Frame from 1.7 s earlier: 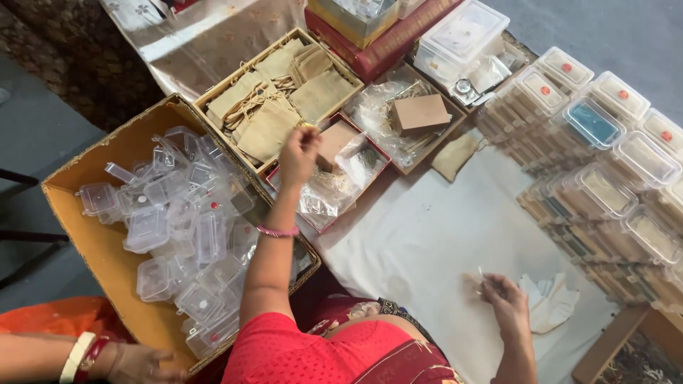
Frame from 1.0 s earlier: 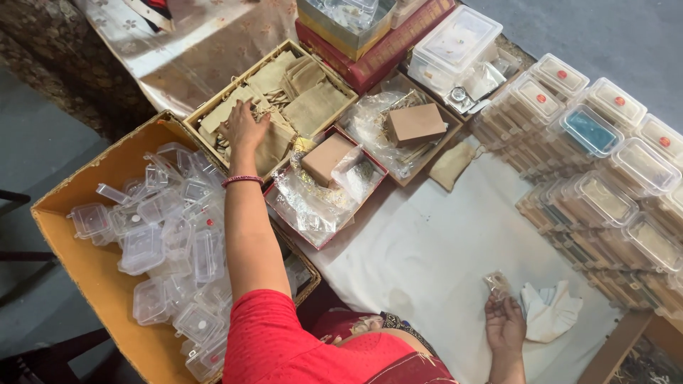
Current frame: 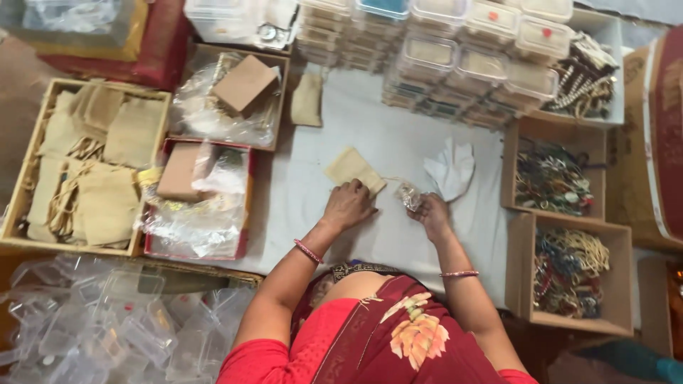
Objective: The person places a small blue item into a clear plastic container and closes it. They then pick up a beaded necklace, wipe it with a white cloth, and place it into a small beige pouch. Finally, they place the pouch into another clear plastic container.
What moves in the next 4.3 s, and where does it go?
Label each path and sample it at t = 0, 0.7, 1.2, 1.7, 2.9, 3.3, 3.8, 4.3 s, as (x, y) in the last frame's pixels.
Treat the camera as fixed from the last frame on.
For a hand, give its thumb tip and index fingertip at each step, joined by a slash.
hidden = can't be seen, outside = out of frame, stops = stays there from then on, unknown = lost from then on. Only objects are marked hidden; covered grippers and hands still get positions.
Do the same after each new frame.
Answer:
beige drawstring pouch: (353, 171) (356, 168) (380, 172) (379, 181) (386, 197) (389, 193) (406, 149) (387, 185)
small clear packet of jewelry: (408, 195) (389, 187) (403, 192) (390, 191) hidden hidden hidden hidden
white wiping cloth: (450, 169) (450, 169) (450, 169) (450, 169) (391, 173) (387, 204) (467, 182) (483, 204)
left hand: (373, 211)/(367, 196) (370, 181)/(366, 183) (394, 194)/(390, 192) (377, 178)/(374, 179) (371, 190)/(368, 186) (366, 191)/(366, 187) (395, 158)/(399, 152) (355, 192)/(362, 180)
right hand: (423, 193)/(421, 193) (388, 194)/(396, 181) (398, 193)/(400, 187) (391, 208)/(396, 193) (401, 190)/(396, 175) (403, 221)/(393, 213) (471, 204)/(461, 193) (425, 209)/(424, 192)

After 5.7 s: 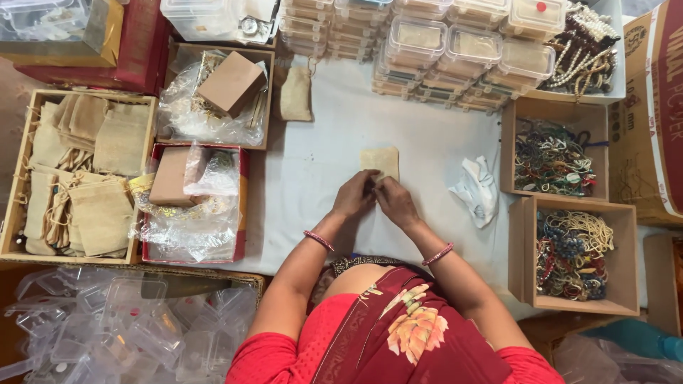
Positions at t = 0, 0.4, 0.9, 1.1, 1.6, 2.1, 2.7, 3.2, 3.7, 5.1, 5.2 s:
beige drawstring pouch: (380, 167) (377, 173) (377, 172) (377, 168) (380, 189) (386, 195) (388, 202) (377, 200) (368, 192) (452, 145) (453, 150)
clear plastic hinged container: hidden hidden hidden hidden hidden hidden hidden hidden hidden (72, 324) (75, 292)
left hand: (373, 194)/(375, 173) (374, 190)/(374, 187) (378, 207)/(374, 185) (374, 195)/(371, 185) (371, 210)/(371, 204) (378, 193)/(380, 183) (374, 197)/(374, 187) (362, 190)/(358, 185) (164, 293)/(138, 299) (65, 355)/outside (68, 331)/(46, 360)
right hand: (377, 190)/(380, 185) (396, 202)/(387, 193) (383, 207)/(383, 188) (381, 209)/(381, 183) (386, 208)/(384, 203) (388, 185)/(387, 176) (390, 195)/(391, 190) (384, 190)/(384, 185) (379, 182)/(382, 178) (452, 144)/(459, 134) (456, 152)/(459, 144)

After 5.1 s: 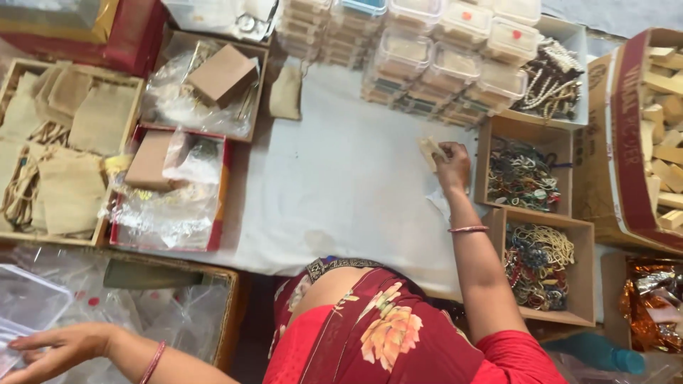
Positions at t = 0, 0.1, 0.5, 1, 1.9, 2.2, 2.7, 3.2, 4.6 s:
white wiping cloth: (440, 205) (440, 205) (462, 184) (415, 183) (366, 142) (378, 154) (367, 172) (390, 165) (372, 163)
clear plastic hinged container: (27, 309) (35, 275) (318, 160) (373, 164) (362, 165) (372, 170) (371, 173) stops
left hand: (15, 342)/outside (22, 315)/outside (290, 165)/(284, 137) (368, 188)/(352, 146) (363, 193)/(339, 147) (355, 187)/(347, 152) (351, 181)/(350, 150) (349, 183)/(350, 153) (349, 188)/(347, 153)
right hand: (431, 153)/(438, 144) (435, 161)/(438, 153) (429, 183)/(433, 170) (416, 201)/(416, 193) (356, 160)/(357, 146) (366, 172)/(378, 157) (374, 180)/(365, 168) (358, 169)/(353, 161) (370, 179)/(354, 171)

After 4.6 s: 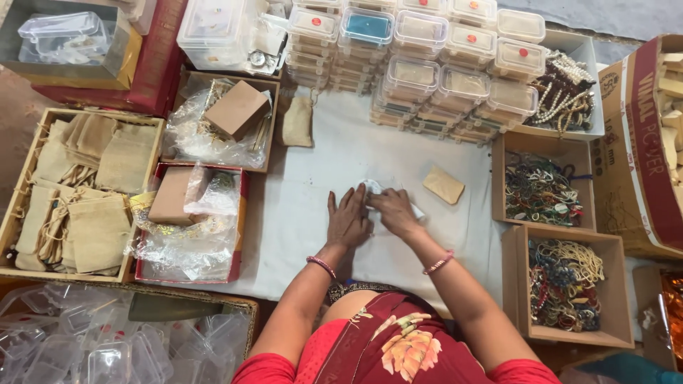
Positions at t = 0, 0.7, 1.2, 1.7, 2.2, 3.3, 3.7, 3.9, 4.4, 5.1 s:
white wiping cloth: (384, 194) (386, 190) (385, 195) (377, 215) (382, 209) (382, 212) (398, 215) (386, 217) (383, 198) (390, 187)
left hand: (362, 218)/(359, 184) (366, 218)/(361, 185) (371, 217)/(367, 190) (364, 217)/(356, 183) (375, 233)/(367, 190) (373, 234)/(369, 194) (376, 232)/(367, 194) (372, 234)/(367, 194) (377, 234)/(363, 188) (378, 233)/(363, 189)
right hand: (383, 208)/(366, 200) (373, 208)/(370, 198) (371, 210)/(375, 202) (382, 214)/(384, 213) (372, 225)/(374, 213) (370, 224)/(369, 221) (378, 213)/(386, 213) (373, 213)/(380, 218) (384, 181)/(389, 180) (394, 204)/(390, 196)

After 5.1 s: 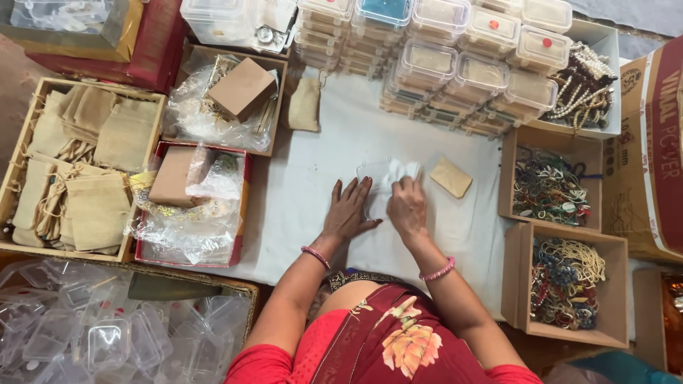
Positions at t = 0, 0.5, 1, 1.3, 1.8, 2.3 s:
white wiping cloth: (395, 178) (379, 200) (383, 216) (381, 207) (381, 215) (383, 209)
right hand: (398, 195)/(394, 187) (379, 204)/(380, 199) (369, 198)/(371, 202) (383, 194)/(390, 195) (367, 221)/(363, 204) (381, 198)/(389, 201)

